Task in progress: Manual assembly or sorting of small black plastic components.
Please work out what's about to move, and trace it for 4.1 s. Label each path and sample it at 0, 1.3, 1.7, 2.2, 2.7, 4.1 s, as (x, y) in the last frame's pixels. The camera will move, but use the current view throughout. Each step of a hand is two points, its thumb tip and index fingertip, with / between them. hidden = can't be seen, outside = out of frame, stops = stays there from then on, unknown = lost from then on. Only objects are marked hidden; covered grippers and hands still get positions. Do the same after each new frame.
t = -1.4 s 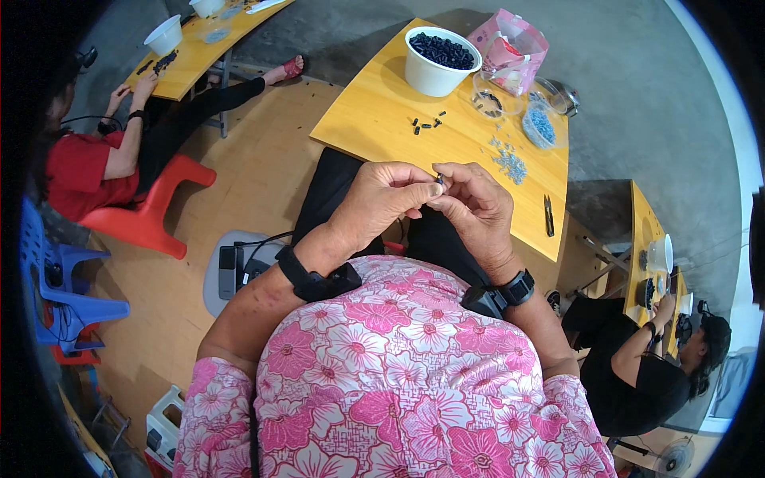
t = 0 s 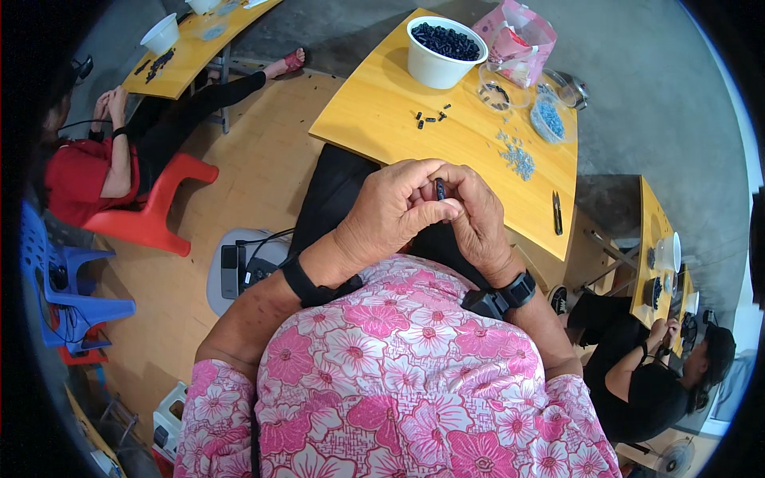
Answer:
black plastic cylinder: (421, 124) (421, 124) (421, 124) (419, 123) hidden (429, 169)
left hand: (455, 212)/(447, 170) (413, 188)/(427, 161) (401, 192)/(412, 171) (396, 185)/(404, 167) (397, 183)/(405, 167) (417, 174)/(423, 179)
right hand: (439, 202)/(437, 179) (550, 260)/(552, 255) (478, 174)/(476, 166) (424, 136)/(424, 128) (430, 141)/(424, 138) (430, 180)/(430, 170)

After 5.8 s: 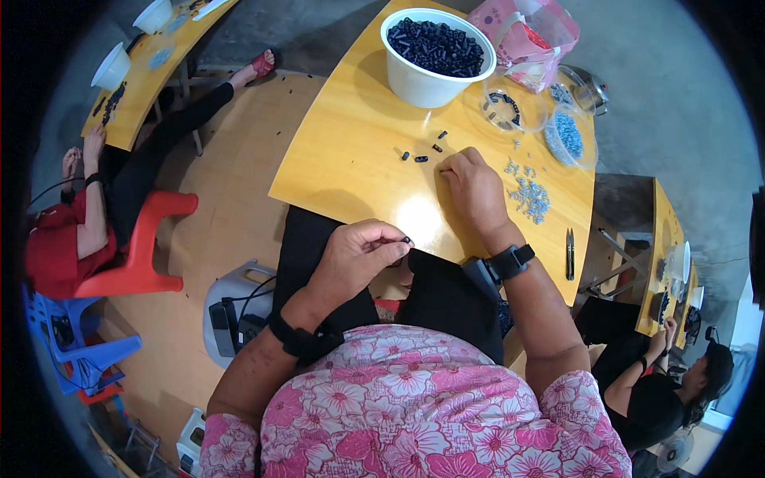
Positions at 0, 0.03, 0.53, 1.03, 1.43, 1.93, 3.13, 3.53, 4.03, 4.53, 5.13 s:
black plastic cylinder: (406, 240) (407, 240) (411, 253) (412, 262) (431, 296) (434, 299) (429, 297) (424, 286) (426, 270) (427, 266) (422, 262)
small black plastic cap: hidden hidden hidden (443, 245) (442, 295) (442, 299) hidden (442, 289) hidden hidden hidden
left hand: (404, 247)/(406, 247) (403, 247)/(407, 247) (409, 259)/(413, 255) (406, 272)/(413, 260) (419, 306)/(424, 296) (426, 310)/(426, 298) (422, 308)/(423, 299) (415, 289)/(415, 290) (421, 268)/(426, 271) (421, 264)/(426, 269) (415, 261)/(422, 265)
right hand: (447, 171)/(447, 172) (447, 175)/(448, 176) (446, 205)/(447, 197) (453, 250)/(451, 240) (455, 295)/(453, 284) (451, 299)/(454, 285) (432, 309)/(432, 293) (451, 295)/(446, 282) (518, 200)/(511, 201) (501, 188)/(499, 187) (497, 194)/(497, 195)

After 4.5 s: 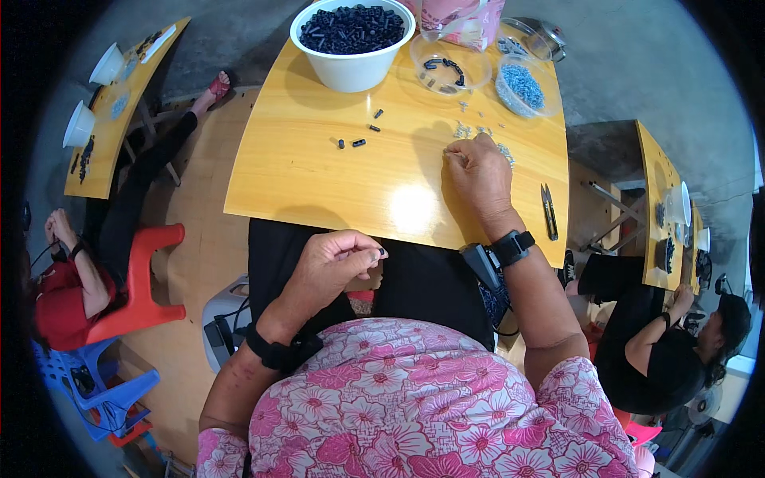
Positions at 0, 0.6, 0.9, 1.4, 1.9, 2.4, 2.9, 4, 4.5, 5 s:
black plastic cylinder: (382, 252) (376, 248) (380, 242) (374, 258) (373, 258) (358, 259) (348, 249) (342, 243) (352, 252) (353, 253)
tiny grey-blue insert: hidden hidden (419, 199) (376, 262) hidden hidden hidden hidden hidden hidden
left hand: (374, 251)/(383, 255) (367, 249)/(377, 251) (369, 249)/(380, 247) (364, 268)/(375, 258) (365, 266)/(377, 259) (350, 266)/(367, 262) (336, 258)/(354, 252) (330, 253)/(348, 244) (341, 262)/(358, 253) (342, 261)/(362, 253)
right hand: (454, 155)/(454, 155) (451, 163)/(453, 163) (434, 202)/(430, 193) (391, 261)/(385, 259) (389, 279)/(387, 269) (378, 272)/(359, 259) (370, 263)/(353, 257) (403, 232)/(388, 218) (404, 237)/(388, 235) (402, 240)/(389, 232)

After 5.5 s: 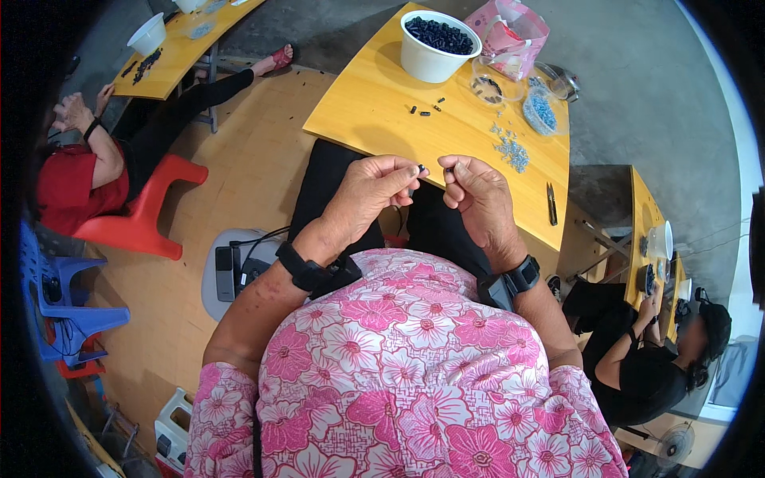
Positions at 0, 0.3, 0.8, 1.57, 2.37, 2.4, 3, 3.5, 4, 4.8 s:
small black plastic cap: (449, 168) (442, 169) (437, 168) (433, 173) (432, 174) (431, 174) (429, 172) (426, 161) stops
right hand: (460, 165)/(442, 162) (450, 171)/(438, 161) (446, 167)/(438, 158) (443, 165)/(430, 164) (439, 166)/(428, 165) (439, 166)/(427, 164) (436, 167)/(428, 164) (428, 173)/(423, 160) (419, 169)/(420, 150) (427, 169)/(422, 158)

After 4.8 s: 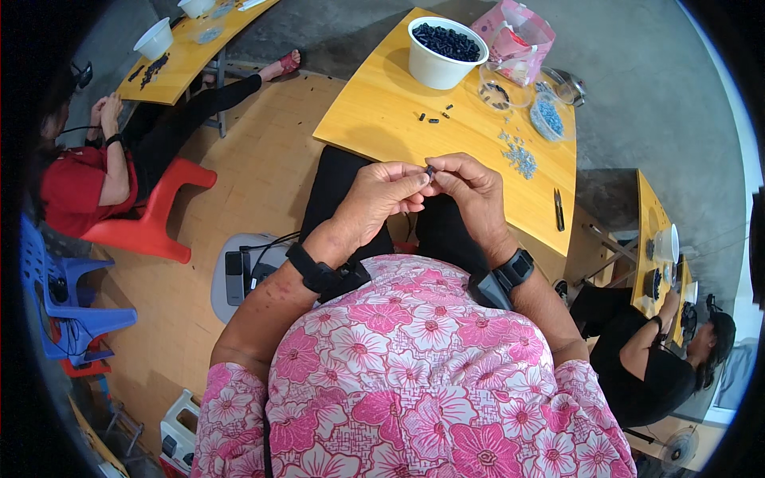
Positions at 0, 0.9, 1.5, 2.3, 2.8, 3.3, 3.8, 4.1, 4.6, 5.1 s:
black plastic cylinder: (430, 172) (433, 178) (445, 180) (444, 190) (476, 182) hidden hidden hidden hidden hidden
black plastic cylinder: (434, 121) (434, 121) (434, 121) (434, 121) (434, 121) (434, 121) (434, 121) (434, 121) (436, 131) (447, 157)
small black plastic cap: (432, 168) (433, 173) (446, 173) (443, 182) (476, 176) hidden hidden hidden hidden hidden
left hand: (423, 175)/(431, 176) (428, 180)/(435, 183) (441, 190)/(442, 180) (458, 211)/(448, 176) (447, 207)/(452, 157) (410, 190)/(424, 165) (417, 180)/(424, 168) (414, 169)/(420, 161) (416, 170)/(421, 163) (428, 168)/(431, 152)
right hand: (437, 177)/(432, 166) (430, 191)/(434, 168) (442, 191)/(447, 171) (444, 202)/(446, 180) (476, 194)/(476, 177) (534, 277)/(539, 273) (499, 209)/(498, 205) (448, 141)/(444, 129) (440, 139)/(441, 134) (448, 165)/(444, 162)

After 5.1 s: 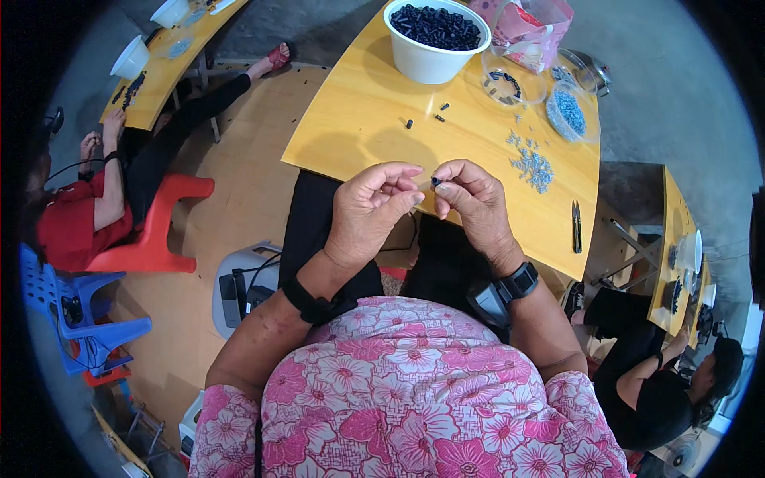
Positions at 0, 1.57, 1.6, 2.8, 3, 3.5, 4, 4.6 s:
tiny grey-blue insert: hidden hidden hidden hidden hidden (450, 160) (440, 167) (436, 169)
left hand: (414, 195)/(417, 174) (424, 189)/(425, 184) (423, 189)/(425, 184) (423, 187)/(425, 182) (426, 186)/(427, 180) (426, 180)/(427, 173) (426, 179)/(428, 165) (426, 180)/(425, 156)
right hand: (440, 187)/(435, 183) (516, 165)/(517, 168) (515, 163)/(516, 170) (504, 161)/(507, 162) (502, 153)/(497, 146) (452, 162)/(452, 156) (446, 165)/(438, 161) (441, 166)/(442, 158)

